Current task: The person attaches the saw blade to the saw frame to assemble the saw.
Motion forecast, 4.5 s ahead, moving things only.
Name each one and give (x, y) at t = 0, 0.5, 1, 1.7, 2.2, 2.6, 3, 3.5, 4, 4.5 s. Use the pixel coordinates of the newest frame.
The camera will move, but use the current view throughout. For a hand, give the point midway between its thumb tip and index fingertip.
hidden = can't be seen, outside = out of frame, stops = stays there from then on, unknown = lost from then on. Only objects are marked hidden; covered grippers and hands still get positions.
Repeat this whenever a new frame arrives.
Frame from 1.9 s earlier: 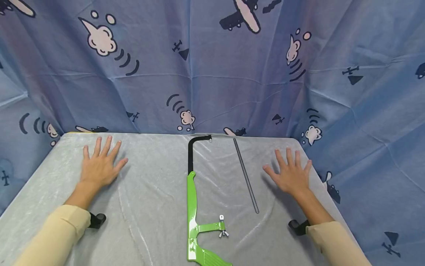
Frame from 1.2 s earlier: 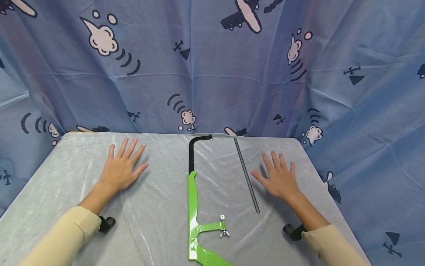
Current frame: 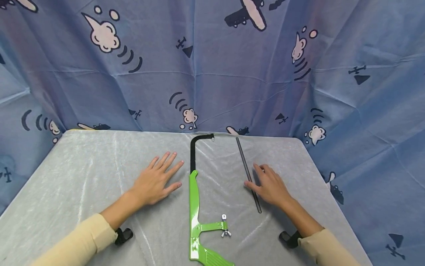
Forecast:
left hand: (189, 172) (199, 181) (205, 190) (215, 204) (218, 208) (221, 212) (223, 216) (223, 219) (223, 220) (221, 226)

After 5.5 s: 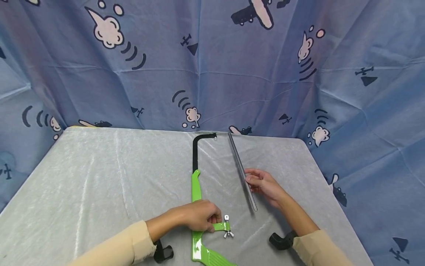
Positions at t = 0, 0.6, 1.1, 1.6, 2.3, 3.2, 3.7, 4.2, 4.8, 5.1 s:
thin metal saw blade: (242, 171) (237, 173) (233, 174) (230, 173) (227, 174) (224, 176) stops
right hand: (251, 175) (246, 177) (242, 177) (239, 177) (237, 178) (233, 182) (231, 184) stops

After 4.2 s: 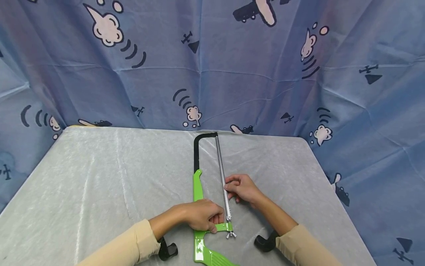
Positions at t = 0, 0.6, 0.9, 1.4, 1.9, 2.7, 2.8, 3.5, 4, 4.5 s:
right hand: (232, 185) (231, 185) (231, 185) (231, 185) (231, 186) (231, 186) (232, 187) (236, 201) (237, 215) (239, 225)

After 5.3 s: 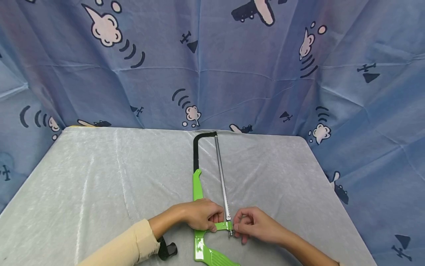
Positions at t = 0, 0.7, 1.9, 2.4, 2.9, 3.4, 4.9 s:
right hand: (241, 227) (239, 232) (240, 238) stops

